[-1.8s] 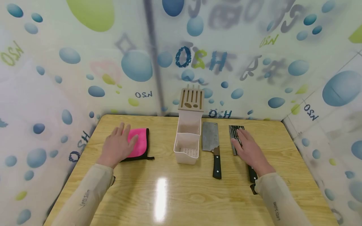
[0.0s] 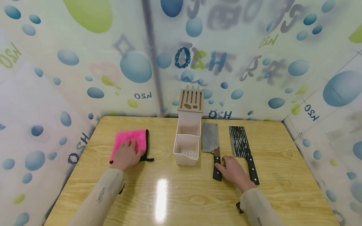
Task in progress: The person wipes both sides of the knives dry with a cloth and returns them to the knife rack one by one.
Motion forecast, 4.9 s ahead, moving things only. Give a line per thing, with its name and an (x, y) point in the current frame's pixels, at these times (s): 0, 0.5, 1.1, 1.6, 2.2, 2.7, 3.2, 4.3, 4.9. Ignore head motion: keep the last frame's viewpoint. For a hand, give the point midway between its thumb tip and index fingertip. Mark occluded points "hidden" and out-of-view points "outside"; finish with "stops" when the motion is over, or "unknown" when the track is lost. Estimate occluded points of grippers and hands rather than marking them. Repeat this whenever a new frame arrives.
pink cloth with black trim: (132, 139) (132, 139) (133, 138) (132, 139) (132, 139) (133, 139) (136, 141) (139, 138) (141, 125)
plain steel cleaver with black handle: (212, 146) (212, 146) (212, 145) (212, 145) (214, 144) (216, 142) (221, 133) (220, 118) (214, 113)
left hand: (135, 145) (134, 147) (134, 149) (134, 151) (135, 151) (134, 151) (134, 153) (134, 145) (137, 127)
right hand: (216, 163) (215, 166) (214, 167) (216, 166) (219, 163) (221, 157) (225, 151) (225, 139) (217, 135)

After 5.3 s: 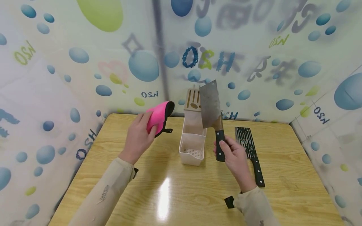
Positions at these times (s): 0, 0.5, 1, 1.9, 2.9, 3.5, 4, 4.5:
pink cloth with black trim: (158, 117) (173, 111) (178, 108) (178, 111) (174, 111) stops
plain steel cleaver with black handle: (213, 115) (203, 117) (199, 123) (200, 122) (196, 101) (197, 98) stops
left hand: (152, 119) (167, 113) (183, 114) (188, 118) stops
right hand: (216, 138) (208, 140) (203, 140) (203, 140) (202, 139) (205, 136) stops

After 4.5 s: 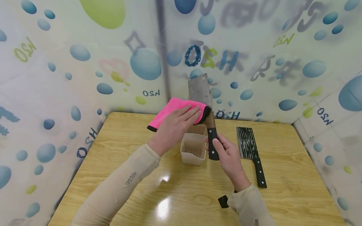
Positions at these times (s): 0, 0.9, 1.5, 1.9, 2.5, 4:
pink cloth with black trim: (176, 108) (175, 110) (173, 110) (169, 106) (165, 99) (163, 97)
plain steel cleaver with black handle: (202, 99) (203, 103) (201, 103) (203, 119) (198, 118) (197, 114)
left hand: (191, 117) (188, 120) (187, 119) (183, 113) (180, 104) (175, 102)
right hand: (209, 135) (210, 135) (209, 136) (207, 140) (207, 142) (206, 138)

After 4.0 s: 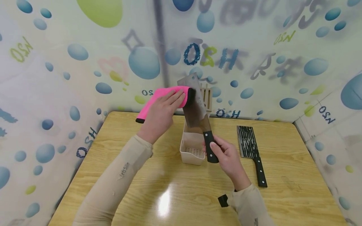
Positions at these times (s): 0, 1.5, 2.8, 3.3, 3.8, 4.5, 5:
pink cloth with black trim: (161, 96) (167, 103) (170, 103) (173, 108) (171, 106) (161, 98) (162, 97)
plain steel cleaver with black handle: (196, 113) (198, 115) (204, 113) (202, 98) (200, 97) (197, 114) (196, 115)
left hand: (174, 101) (180, 109) (184, 111) (187, 115) (185, 112) (176, 100) (179, 101)

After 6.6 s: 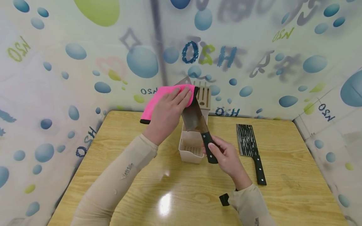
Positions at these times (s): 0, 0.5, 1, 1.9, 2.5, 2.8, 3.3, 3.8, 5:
pink cloth with black trim: (164, 94) (169, 100) (173, 105) (175, 108) (169, 101) (165, 97) (159, 90) (165, 98) (175, 113)
plain steel cleaver with black handle: (193, 115) (197, 116) (193, 94) (199, 95) (201, 114) (196, 113) (193, 114) (196, 113) (197, 98)
left hand: (183, 98) (189, 106) (193, 112) (193, 116) (186, 107) (183, 102) (178, 94) (184, 103) (193, 119)
right hand: (204, 139) (206, 138) (206, 136) (211, 133) (207, 135) (207, 137) (205, 138) (206, 137) (207, 133)

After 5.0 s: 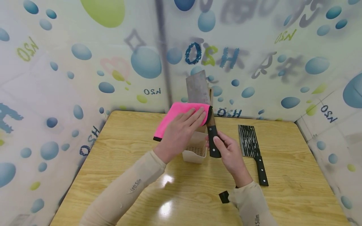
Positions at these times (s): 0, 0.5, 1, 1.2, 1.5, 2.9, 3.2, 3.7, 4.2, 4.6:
left hand: (195, 119) (199, 125) (203, 125) (200, 123) (203, 126) (201, 130) (196, 123) (189, 118) (193, 121) (200, 130)
right hand: (209, 133) (211, 131) (210, 131) (209, 133) (211, 132) (208, 133) (206, 135) (203, 138) (204, 134) (206, 133)

